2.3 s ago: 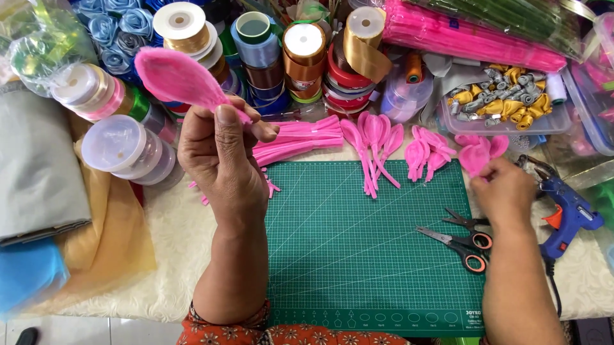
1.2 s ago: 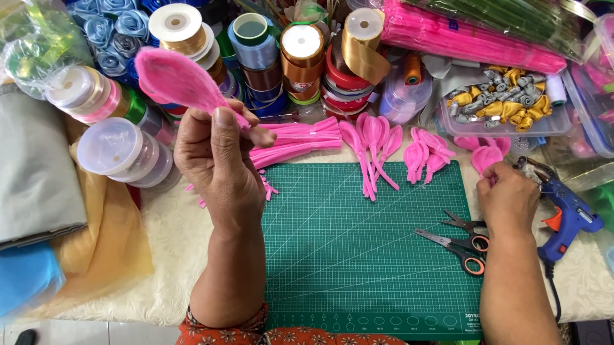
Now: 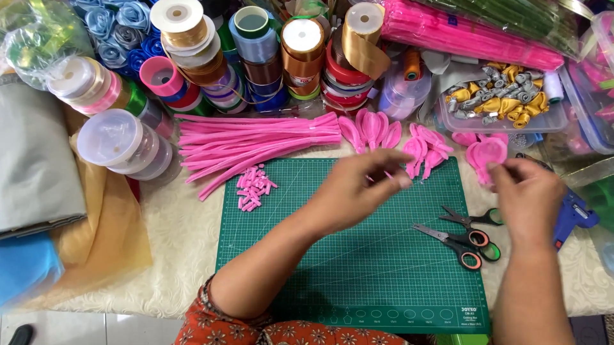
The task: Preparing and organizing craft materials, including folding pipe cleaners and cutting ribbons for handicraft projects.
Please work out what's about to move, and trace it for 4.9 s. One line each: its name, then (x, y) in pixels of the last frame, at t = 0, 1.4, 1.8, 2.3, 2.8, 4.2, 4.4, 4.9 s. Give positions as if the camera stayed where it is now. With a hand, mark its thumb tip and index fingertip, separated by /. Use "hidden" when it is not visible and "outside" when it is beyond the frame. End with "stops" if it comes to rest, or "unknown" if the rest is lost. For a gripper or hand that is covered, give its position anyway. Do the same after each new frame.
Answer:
pink pipe cleaner bundle: (259, 139) (259, 139) (259, 139) (259, 139) (259, 139) (266, 81) (317, 51) (261, 76)
left hand: (409, 184)/(415, 160) (270, 120)/(271, 98) (270, 118)/(271, 98) (240, 114)/(242, 95) (206, 113)/(203, 91) (338, 189)/(322, 183) (327, 138)/(301, 83) (328, 102)/(312, 96)
right hand: (489, 164)/(493, 165) (505, 173)/(501, 167) (500, 164)/(502, 156) (489, 161)/(500, 150) (378, 173)/(369, 155) (343, 134)/(347, 107) (334, 143)/(335, 126) (300, 167)/(295, 149)

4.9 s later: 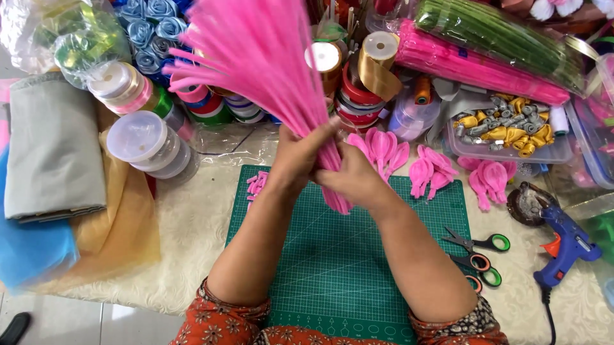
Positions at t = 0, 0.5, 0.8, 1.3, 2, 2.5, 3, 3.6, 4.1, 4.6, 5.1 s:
pink pipe cleaner bundle: (283, 91) (241, 87) (222, 99) (217, 101) (232, 94) (217, 112) (207, 142) (287, 158) (297, 153) (180, 147) (282, 167)
left hand: (343, 119)/(327, 113) (294, 95)/(297, 90) (279, 92)/(283, 89) (265, 91)/(275, 89) (276, 98)/(284, 93) (252, 95)/(246, 85) (170, 85)/(183, 82) (332, 163)/(321, 173) (341, 165)/(318, 177) (104, 130)/(136, 145) (339, 173)/(322, 188)
right hand: (310, 177)/(307, 160) (310, 186)/(312, 143) (300, 183)/(304, 142) (308, 169)/(304, 161) (297, 197)/(314, 128) (309, 207)/(301, 187) (314, 213)/(311, 199) (392, 119)/(385, 109) (396, 133)/(386, 118) (359, 146)/(351, 138) (397, 160)/(427, 159)

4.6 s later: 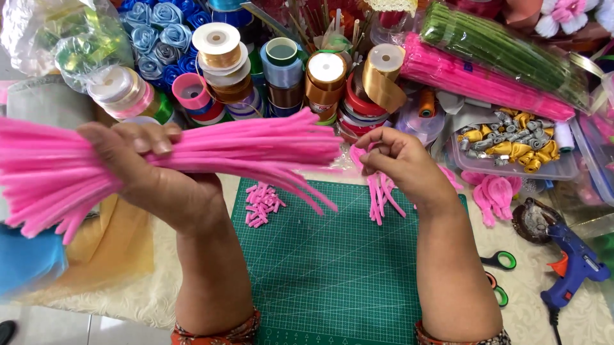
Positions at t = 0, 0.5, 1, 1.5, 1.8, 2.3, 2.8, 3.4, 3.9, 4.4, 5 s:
pink pipe cleaner bundle: (178, 153) (299, 176) (363, 221) (305, 215) (283, 218) (291, 212) (278, 209) (331, 178) (332, 171) (332, 174) (272, 209)
left hand: (98, 133)/(132, 150) (343, 184)/(325, 199) (397, 249)/(400, 205) (369, 200)/(367, 194) (350, 210)/(352, 191) (362, 209)/(349, 200) (377, 193)/(351, 189) (362, 190)/(353, 181) (360, 186)/(349, 171) (365, 185)/(364, 168) (376, 195)/(369, 137)
right hand: (363, 156)/(355, 147) (407, 172)/(438, 171) (388, 312)/(431, 115) (390, 189)/(433, 150) (373, 172)/(371, 149) (361, 161)/(368, 136) (365, 153)/(366, 125) (410, 143)/(398, 121) (392, 154)/(405, 104) (391, 164)/(402, 136) (389, 155)/(394, 142)

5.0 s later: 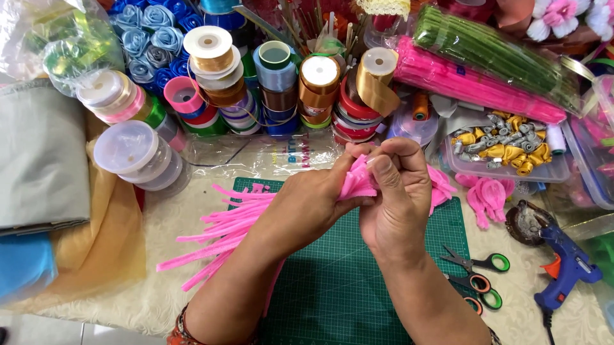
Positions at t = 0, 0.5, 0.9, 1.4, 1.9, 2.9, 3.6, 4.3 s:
left hand: (368, 200)/(361, 142) (369, 198)/(361, 145) (366, 191)/(359, 149) (368, 196)/(349, 168) (356, 189)/(340, 172) (371, 190)/(352, 177) (360, 187)/(345, 194) (364, 191)/(339, 199)
right hand: (379, 162)/(385, 148) (380, 154)/(383, 146) (355, 170)/(369, 150) (349, 162)/(376, 160) (351, 163)/(356, 161) (349, 164)/(360, 166) (340, 174)/(350, 160) (344, 177)/(360, 151)

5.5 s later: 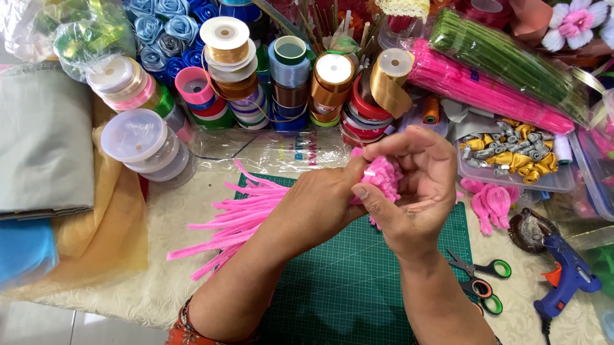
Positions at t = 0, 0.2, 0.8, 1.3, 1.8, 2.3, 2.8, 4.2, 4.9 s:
pink pipe cleaner bundle: (269, 211) (270, 210) (277, 207) (283, 206) (286, 208) (280, 206) (273, 202) stops
left hand: (367, 206)/(367, 157) (369, 209)/(372, 162) (369, 205)/(370, 178) (384, 225)/(377, 186) (383, 239)/(384, 196) (379, 232)/(379, 192) (364, 221)/(376, 173) (368, 174)/(367, 147) (361, 171)/(369, 149)
right hand: (357, 183)/(410, 134) (359, 186)/(406, 135) (366, 210)/(397, 136) (406, 187)/(404, 182) (409, 203)/(400, 200) (400, 190)/(396, 192) (392, 166)/(390, 169) (392, 168)/(386, 172) (368, 173)/(388, 175)

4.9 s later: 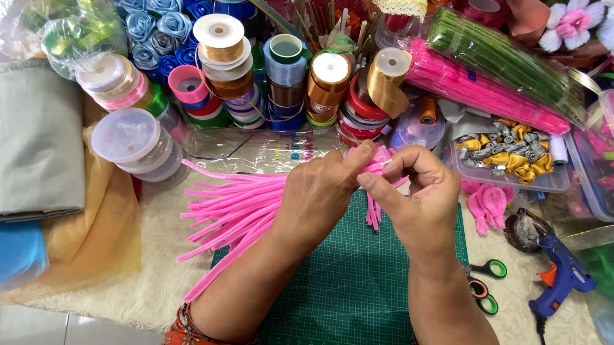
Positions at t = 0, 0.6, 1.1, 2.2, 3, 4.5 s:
pink pipe cleaner bundle: (272, 201) (269, 201) (262, 204) (349, 185) stops
left hand: (357, 171)/(366, 149) (356, 167)/(355, 150) (344, 165)/(347, 130) (379, 195)/(378, 149) (382, 199)/(372, 168) (369, 213)/(362, 111)
right hand: (365, 173)/(385, 176) (358, 158)/(365, 162) (351, 167)/(353, 154) (397, 169)/(405, 156) (391, 168)/(407, 153) (408, 217)/(381, 160)

